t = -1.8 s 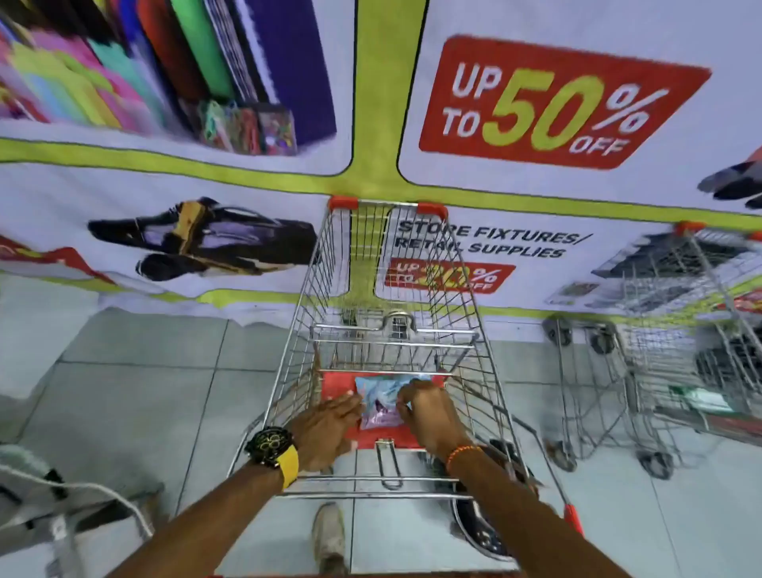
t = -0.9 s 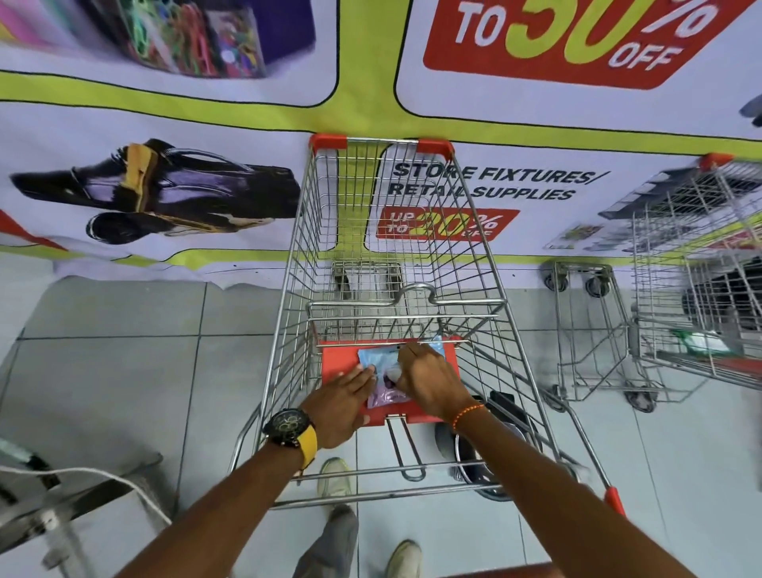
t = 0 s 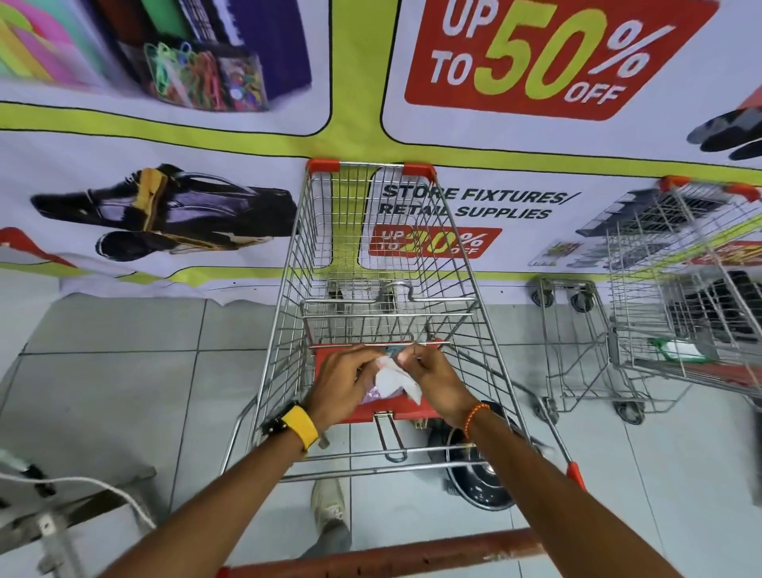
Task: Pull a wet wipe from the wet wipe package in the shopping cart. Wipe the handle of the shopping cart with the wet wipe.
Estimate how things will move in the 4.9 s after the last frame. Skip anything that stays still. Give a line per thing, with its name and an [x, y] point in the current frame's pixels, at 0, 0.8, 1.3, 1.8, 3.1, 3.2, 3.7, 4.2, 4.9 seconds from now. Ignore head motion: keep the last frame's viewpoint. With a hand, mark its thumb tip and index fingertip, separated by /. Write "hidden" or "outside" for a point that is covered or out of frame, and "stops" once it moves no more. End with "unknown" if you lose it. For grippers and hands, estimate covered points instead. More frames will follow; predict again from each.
white wet wipe: [395, 379] [488, 493] outside outside [390, 568] [355, 572] [301, 564] [313, 569] [459, 548]
left hand: [382, 357]/[389, 357] [427, 464]/[442, 483] outside outside [236, 556]/[250, 461] [222, 551]/[239, 455] [213, 502]/[228, 445] [220, 499]/[241, 453] [231, 516]/[235, 449]
right hand: [401, 354]/[395, 367] [492, 506]/[509, 503] outside outside outside/[321, 553] outside/[284, 558] [264, 561]/[257, 541] outside/[249, 561] [401, 556]/[402, 536]

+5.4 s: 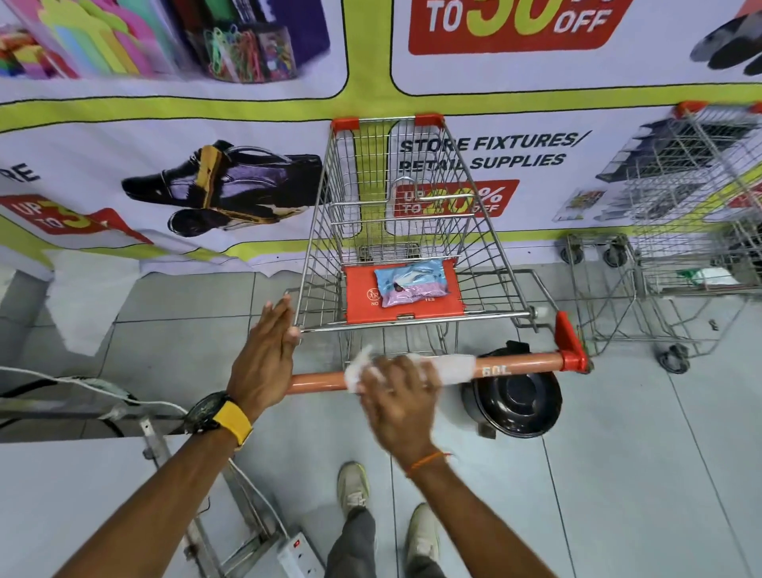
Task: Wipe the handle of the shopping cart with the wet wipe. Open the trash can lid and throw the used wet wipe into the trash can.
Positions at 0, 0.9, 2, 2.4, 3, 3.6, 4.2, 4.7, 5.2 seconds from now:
white wet wipe: [411, 368] [352, 373] [551, 363] [345, 379] [594, 354] [683, 427] [719, 443] [687, 407] [452, 376]
left hand: [292, 329]/[292, 303] [285, 328]/[285, 303] [290, 332]/[289, 303] [291, 359]/[280, 309] [372, 337]/[366, 286] [580, 336]/[593, 283] [638, 346]/[615, 308] [633, 341]/[619, 301] [627, 339]/[617, 298]
right hand: [362, 378]/[363, 366] [316, 383]/[311, 365] [507, 363]/[505, 355] [309, 393]/[303, 376] [632, 386]/[600, 358] [700, 419]/[693, 429] [725, 452]/[728, 465] [702, 419]/[692, 417] [669, 401]/[662, 391]

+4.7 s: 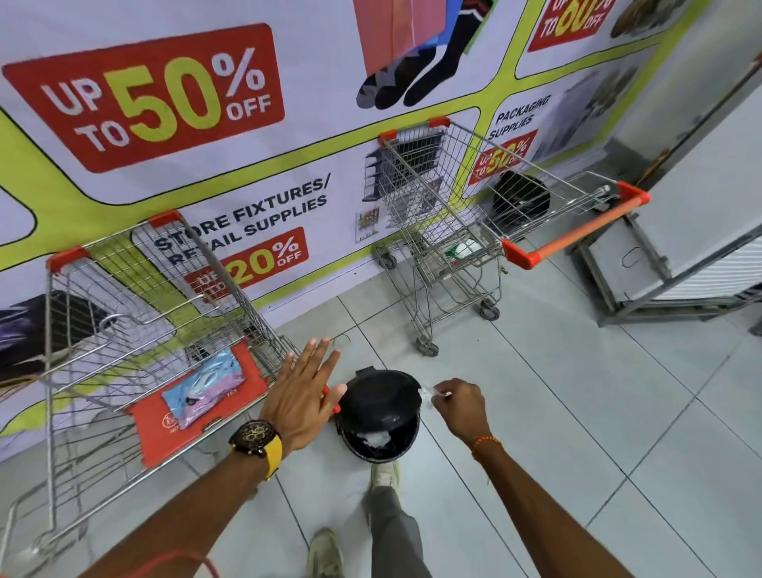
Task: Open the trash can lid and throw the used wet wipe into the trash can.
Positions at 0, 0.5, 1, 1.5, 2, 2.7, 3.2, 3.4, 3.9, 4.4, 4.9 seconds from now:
white wet wipe: [429, 394] [328, 423] [328, 423] [328, 423] [328, 423] [328, 423] [328, 423] [328, 423] [335, 448] [412, 422] [402, 405]
left hand: [341, 383]/[335, 346] [339, 383]/[332, 345] [335, 385]/[328, 349] [335, 391]/[332, 352] [348, 414]/[348, 373] [346, 473]/[339, 446] [315, 466]/[307, 446] [308, 466]/[302, 449] [321, 471]/[317, 454] [388, 436]/[381, 409] [346, 410]/[336, 379]
right hand: [439, 399]/[435, 400] [421, 393]/[418, 386] [420, 383]/[412, 372] [424, 404]/[416, 393] [421, 425]/[411, 414] [403, 454]/[394, 450] [335, 475]/[334, 459] [330, 452]/[330, 433] [337, 468]/[331, 457] [413, 438]/[406, 428] [424, 397]/[409, 385]

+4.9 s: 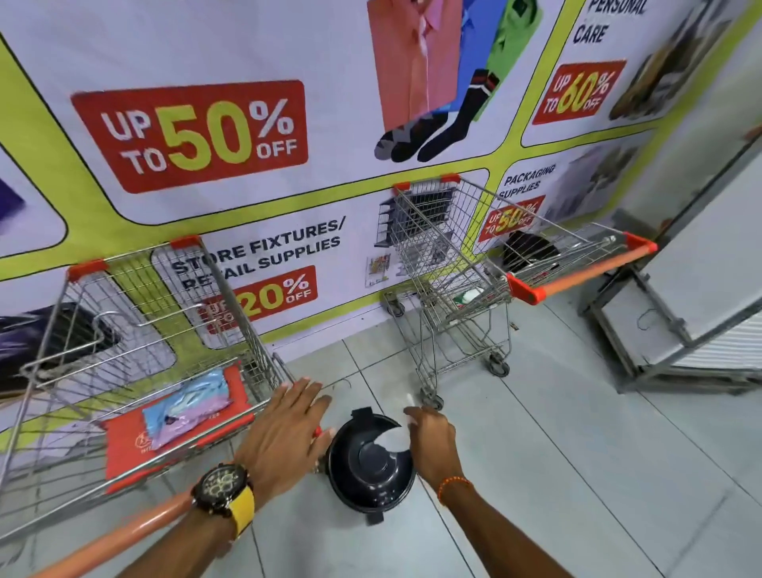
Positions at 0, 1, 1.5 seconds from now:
white wet wipe: [395, 437] [406, 422] [390, 424]
right hand: [420, 429]/[405, 415] [421, 425]/[408, 416] [406, 423]/[398, 418]

